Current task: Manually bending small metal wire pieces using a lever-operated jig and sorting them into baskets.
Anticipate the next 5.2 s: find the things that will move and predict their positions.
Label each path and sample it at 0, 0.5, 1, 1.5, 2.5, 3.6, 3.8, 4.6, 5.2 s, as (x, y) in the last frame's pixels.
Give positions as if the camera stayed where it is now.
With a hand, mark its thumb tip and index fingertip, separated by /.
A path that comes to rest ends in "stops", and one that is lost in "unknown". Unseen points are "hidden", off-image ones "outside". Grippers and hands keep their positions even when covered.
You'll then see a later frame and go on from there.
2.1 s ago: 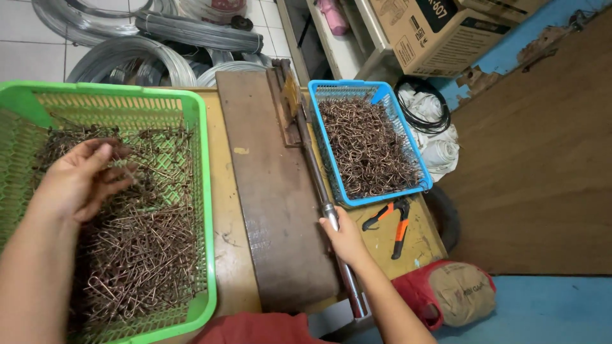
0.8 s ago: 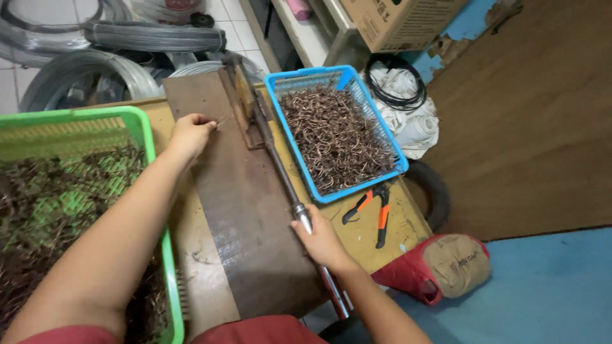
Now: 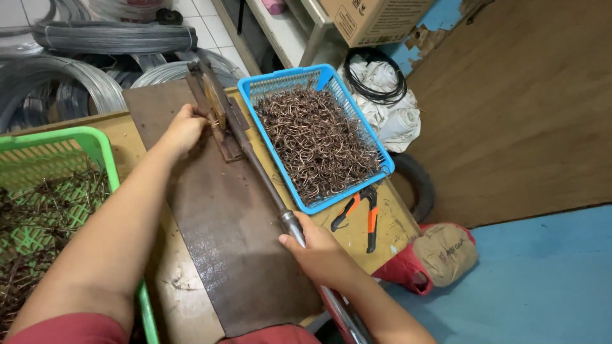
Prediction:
left hand: (204, 123)/(206, 116) (207, 115)/(199, 103) (208, 126)/(213, 126) (209, 123)/(209, 122) (312, 199)/(328, 164) (317, 196)/(328, 156) (287, 162)/(284, 139) (213, 123)/(208, 121) (212, 124)/(210, 123)
right hand: (284, 237)/(289, 216) (279, 240)/(284, 222) (279, 240)/(286, 221) (279, 237)/(286, 220) (266, 228)/(279, 229) (274, 229)/(278, 227) (272, 232)/(279, 236) stops

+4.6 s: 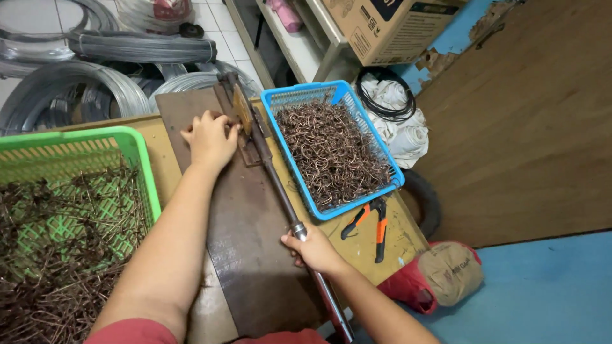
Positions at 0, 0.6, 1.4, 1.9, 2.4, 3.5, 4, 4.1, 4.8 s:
small copper wire piece: (240, 127) (240, 128) (246, 162) (202, 175) (202, 180) hidden hidden hidden hidden
small copper wire piece: hidden hidden hidden hidden hidden hidden (120, 242) (97, 226) (112, 203)
left hand: (234, 129)/(230, 127) (233, 130)/(232, 129) (237, 161)/(235, 163) (193, 177)/(191, 182) (200, 168)/(193, 166) (135, 262)/(133, 251) (113, 235)/(123, 234) (89, 220)/(102, 217) (111, 202)/(112, 194)
right hand: (282, 237)/(288, 240) (284, 239)/(292, 242) (293, 234)/(299, 220) (291, 244)/(289, 212) (290, 243)/(291, 210) (289, 243)/(292, 210) (290, 242)/(293, 210) (290, 242)/(293, 211) (291, 248)/(293, 211)

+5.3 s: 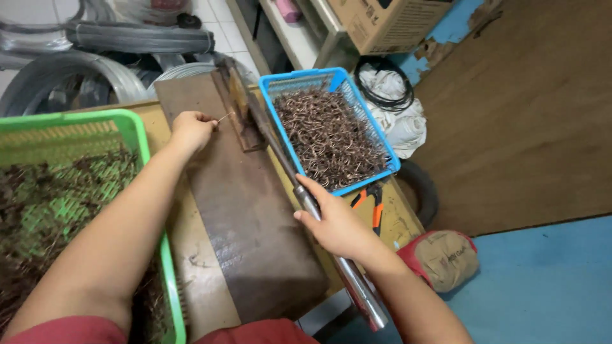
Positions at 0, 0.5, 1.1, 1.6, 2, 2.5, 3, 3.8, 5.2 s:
metal jig lever with chrome handle: (294, 179) (290, 178) (290, 188) (288, 187) (288, 186) (288, 188) (282, 183) (285, 189) (296, 175)
small copper wire piece: (224, 118) (236, 117) (241, 112) (241, 116) (242, 111) (242, 111) (242, 111) (242, 111) (231, 127)
left hand: (217, 124)/(216, 121) (231, 118)/(229, 116) (233, 110)/(223, 102) (236, 118)/(234, 120) (237, 111)/(226, 105) (330, 173)/(331, 136) (328, 177)/(334, 138) (325, 178)/(331, 142) (224, 126)/(226, 123)
right hand: (298, 217)/(296, 176) (295, 221)/(292, 179) (294, 226)/(293, 192) (294, 221)/(293, 190) (293, 221)/(291, 190) (283, 229)/(299, 210) (289, 225)/(295, 222) (291, 224)/(296, 223) (296, 212)/(306, 177)

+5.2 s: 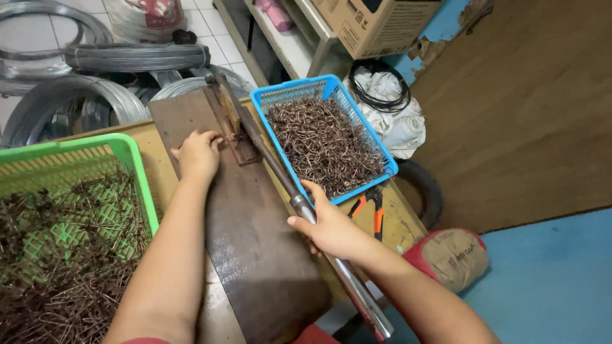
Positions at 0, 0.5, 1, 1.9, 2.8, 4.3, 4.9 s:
metal jig lever with chrome handle: (290, 186) (286, 194) (283, 200) stops
small copper wire piece: (227, 140) (228, 161) (189, 170) hidden hidden hidden hidden
left hand: (219, 139)/(221, 136) (216, 157)/(219, 155) (179, 163)/(178, 166) (161, 209)/(143, 202) (136, 233)/(109, 217) (124, 225)/(97, 213) (109, 215)/(72, 187)
right hand: (292, 223)/(301, 187) (286, 231)/(295, 196) (286, 232)/(294, 203) (284, 234)/(287, 197) (285, 238)/(286, 197) (291, 234)/(291, 197) (290, 234)/(290, 197)

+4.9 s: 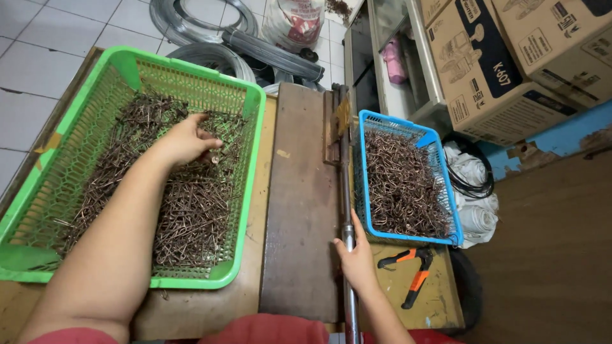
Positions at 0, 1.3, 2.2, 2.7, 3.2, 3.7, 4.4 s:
metal jig lever with chrome handle: (347, 210) (348, 211) (376, 199) (375, 198) (363, 200) (359, 201) (357, 201)
small copper wire piece: (216, 153) (230, 151) (308, 131) (326, 134) stops
left hand: (219, 144)/(206, 112) (227, 154)/(226, 145) (302, 138)/(300, 133) (323, 132)/(322, 129) (328, 130)/(325, 129) (322, 130)/(319, 131) (323, 127)/(316, 121)
right hand: (338, 240)/(353, 209) (337, 241)/(353, 209) (366, 227)/(380, 191) (365, 227)/(377, 192) (350, 233)/(363, 203) (350, 235)/(359, 207) (346, 234)/(359, 205)

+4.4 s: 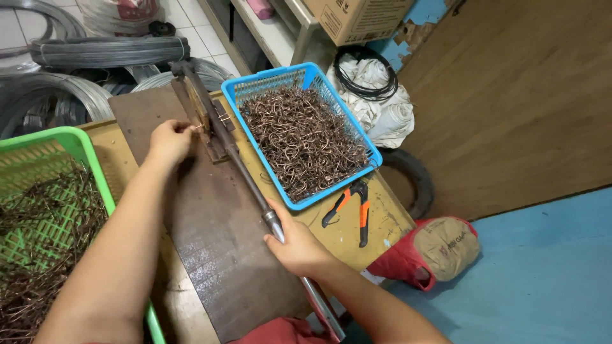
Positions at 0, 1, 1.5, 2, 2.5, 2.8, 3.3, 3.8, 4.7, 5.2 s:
metal jig lever with chrome handle: (260, 199) (259, 201) (261, 202) (261, 205) (257, 204) (256, 201) (270, 189) (262, 201) stops
small copper wire piece: (208, 125) (206, 124) (206, 124) (206, 124) (201, 126) (201, 126) (211, 146) (161, 177) hidden hidden
left hand: (194, 125)/(183, 122) (293, 166)/(291, 124) (296, 168)/(293, 128) (292, 165)/(287, 124) (195, 125)/(189, 125) (195, 129)/(192, 127) (205, 142)/(207, 141) (149, 183)/(150, 183) (95, 213)/(37, 201) (103, 249)/(80, 238)
right hand: (265, 241)/(266, 200) (261, 235)/(272, 226) (267, 235)/(275, 228) (266, 234)/(274, 227) (259, 239)/(271, 224) (256, 240)/(267, 217) (267, 221)/(275, 168) (268, 237)/(279, 197) (268, 239)/(275, 198) (271, 238)/(265, 199)

